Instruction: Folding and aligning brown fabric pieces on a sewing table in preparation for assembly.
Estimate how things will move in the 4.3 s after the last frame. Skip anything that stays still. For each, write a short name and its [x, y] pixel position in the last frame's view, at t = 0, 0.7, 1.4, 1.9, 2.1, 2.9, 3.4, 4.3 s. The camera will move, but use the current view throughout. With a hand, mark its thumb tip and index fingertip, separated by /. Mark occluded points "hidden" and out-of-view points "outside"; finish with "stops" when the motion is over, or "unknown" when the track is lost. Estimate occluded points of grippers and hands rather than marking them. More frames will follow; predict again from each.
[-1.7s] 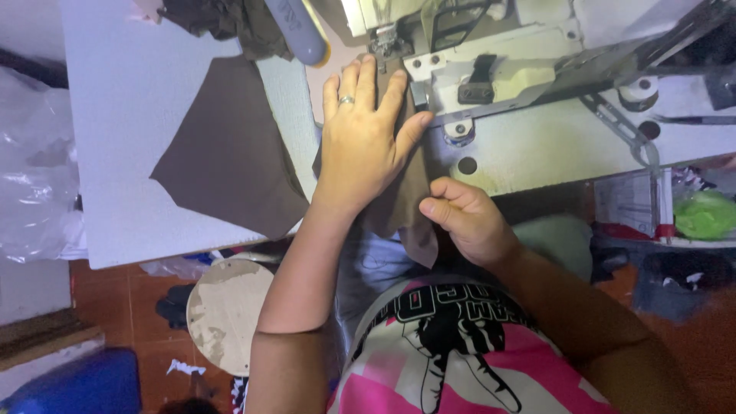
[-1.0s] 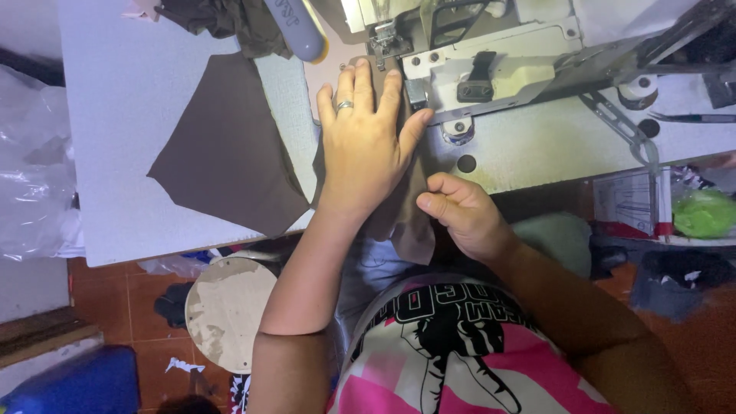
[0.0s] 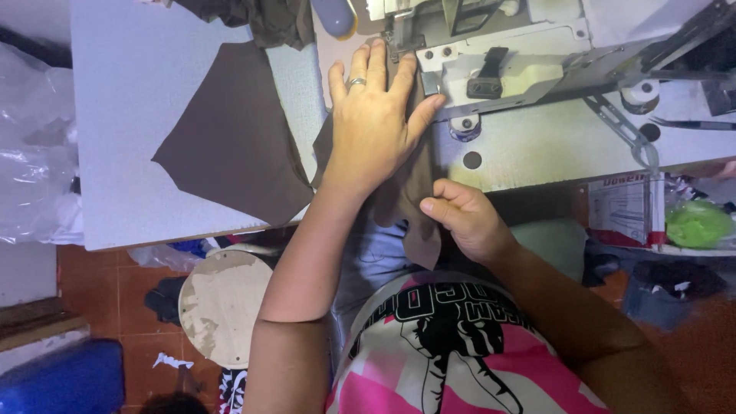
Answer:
brown fabric piece: [408, 161] [381, 113] [369, 97] [370, 101] [366, 104] [360, 106] [374, 98] [360, 54]
left hand: [439, 96]/[407, 58] [354, 53]/[362, 25] [394, 185]/[399, 149] [396, 188]/[397, 158] [403, 198]/[404, 184] [401, 214]/[400, 205] [377, 109]/[354, 95] [329, 29]/[330, 26]
right hand: [423, 205]/[423, 211] [415, 182]/[423, 191] [406, 188]/[408, 198] [409, 196]/[412, 202] [409, 199]/[410, 203] [402, 200]/[407, 175] [416, 225]/[405, 218] [388, 85]/[388, 82]

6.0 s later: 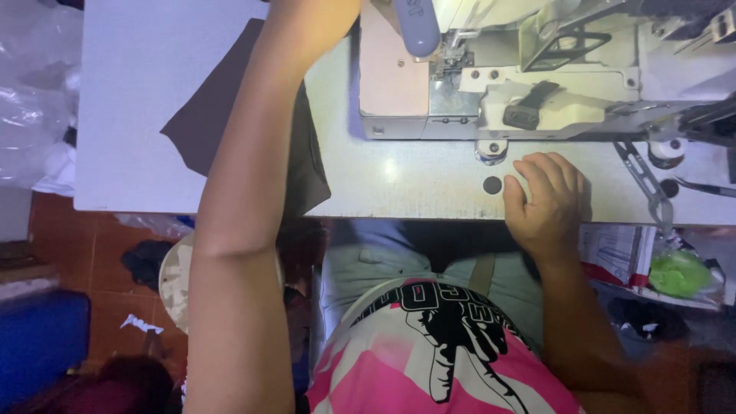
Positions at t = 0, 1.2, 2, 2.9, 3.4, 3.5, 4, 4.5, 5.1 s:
brown fabric piece: [213, 121] [240, 111] [321, 237] [528, 304] [521, 186] [533, 150] [490, 208] [469, 182] [465, 184]
right hand: [509, 176]/[516, 167] [276, 193]/[291, 156] [336, 199]/[332, 179] [526, 237]/[494, 230] [663, 137]/[623, 103] [660, 130]/[658, 109] [673, 127]/[664, 121] [580, 227]/[556, 214] [536, 200]/[540, 192]

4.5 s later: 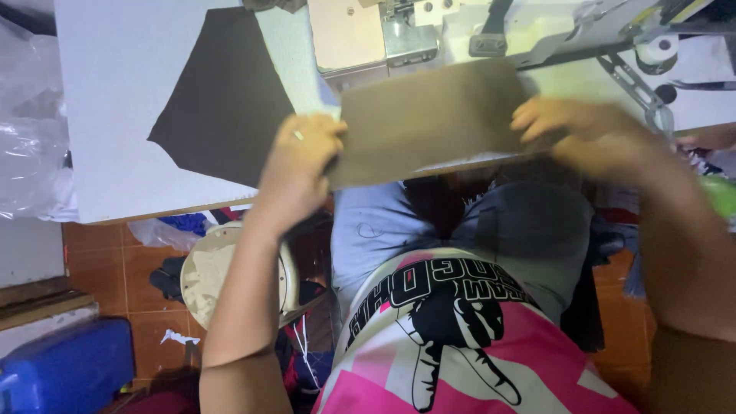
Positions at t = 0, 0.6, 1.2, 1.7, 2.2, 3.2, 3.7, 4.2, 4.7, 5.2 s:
brown fabric piece: [431, 117] [437, 127] [434, 130] [432, 126] [436, 120] [383, 158] [409, 146] [419, 151] [415, 154] [416, 158]
left hand: [320, 170]/[336, 156] [325, 150]/[324, 146] [349, 181]/[344, 172] [345, 166]/[338, 173] [347, 167]/[340, 164] [366, 38]/[371, 33] [433, 82]/[403, 34] [447, 91]/[410, 37] [442, 94]/[408, 40] [445, 99]/[409, 43]
right hand: [558, 146]/[532, 139] [514, 132]/[517, 123] [447, 167]/[449, 163] [449, 152]/[455, 155] [448, 149]/[450, 144] [416, 182]/[416, 188] [417, 165]/[411, 167] [426, 167]/[420, 166] [439, 175]/[434, 175] [436, 178]/[431, 178]

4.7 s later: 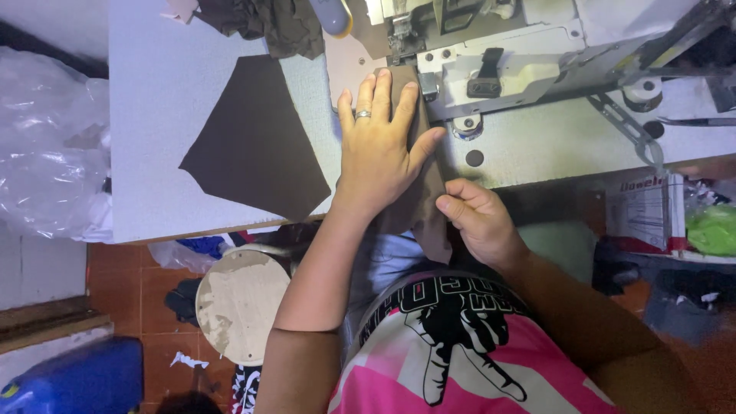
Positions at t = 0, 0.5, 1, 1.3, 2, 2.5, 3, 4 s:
brown fabric piece: [419, 182] [419, 185] [420, 178] [417, 168] [413, 166] [407, 161] [390, 133] [380, 104]
left hand: [440, 130]/[410, 85] [443, 135]/[411, 87] [449, 126]/[411, 78] [445, 113]/[404, 69] [448, 108]/[408, 62] [424, 103]/[399, 74] [368, 69]/[373, 54] [402, 183]/[407, 154]
right hand: [441, 201]/[437, 201] [439, 204]/[434, 203] [441, 195]/[436, 196] [435, 188]/[430, 189] [440, 187]/[434, 187] [431, 202]/[428, 203] [430, 200]/[429, 205] [427, 187]/[429, 198]

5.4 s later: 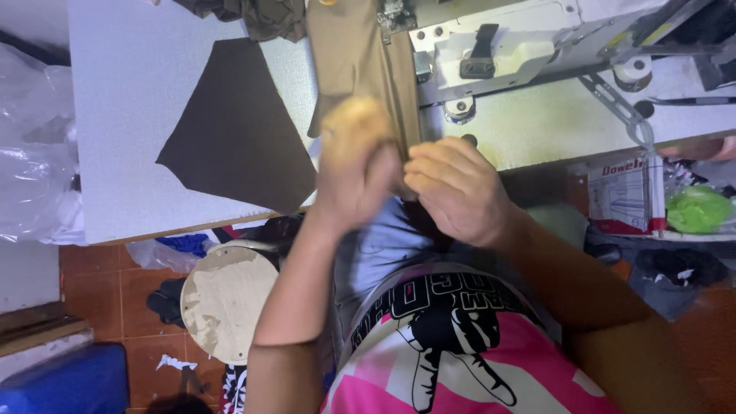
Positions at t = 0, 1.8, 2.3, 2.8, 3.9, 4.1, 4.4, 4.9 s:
brown fabric piece: [238, 132] [238, 132] [238, 132] [238, 132] [222, 131] [217, 130] [213, 131] [209, 130]
right hand: [409, 185]/[406, 185] [500, 127]/[500, 116] [498, 126]/[499, 120] [494, 127]/[497, 123] [302, 178]/[296, 169] [291, 175]/[285, 163] [288, 175]/[280, 157] [283, 167]/[256, 152]

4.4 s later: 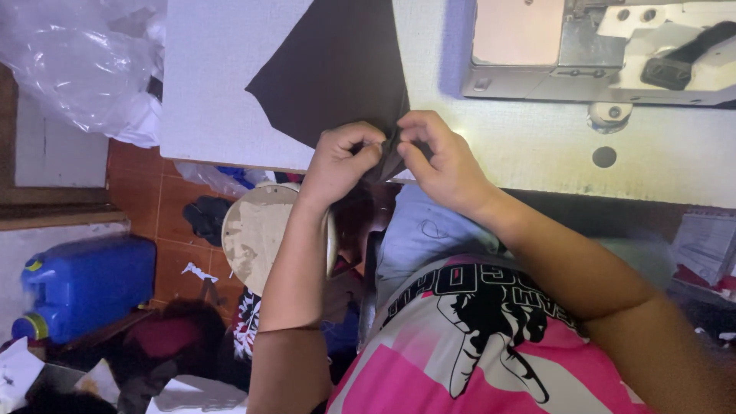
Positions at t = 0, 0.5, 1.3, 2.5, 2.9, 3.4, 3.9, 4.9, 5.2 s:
brown fabric piece: [336, 76] [332, 74] [209, 78] [589, 152] [576, 155] [574, 148] [575, 147] [497, 185] [528, 165]
left hand: [381, 148]/[386, 152] [373, 149]/[378, 151] outside [474, 163]/[481, 151] [482, 186]/[477, 176] [474, 169]/[461, 173] [473, 166]/[466, 164] [592, 25]/[589, 28] [618, 94]/[616, 39]
right hand: [404, 146]/[402, 124] [403, 137]/[382, 113] [395, 59]/[379, 51] [653, 201]/[668, 179] [590, 198]/[592, 191] [594, 178]/[597, 181] [595, 170]/[599, 172] [544, 203]/[547, 210] [552, 197]/[548, 200]

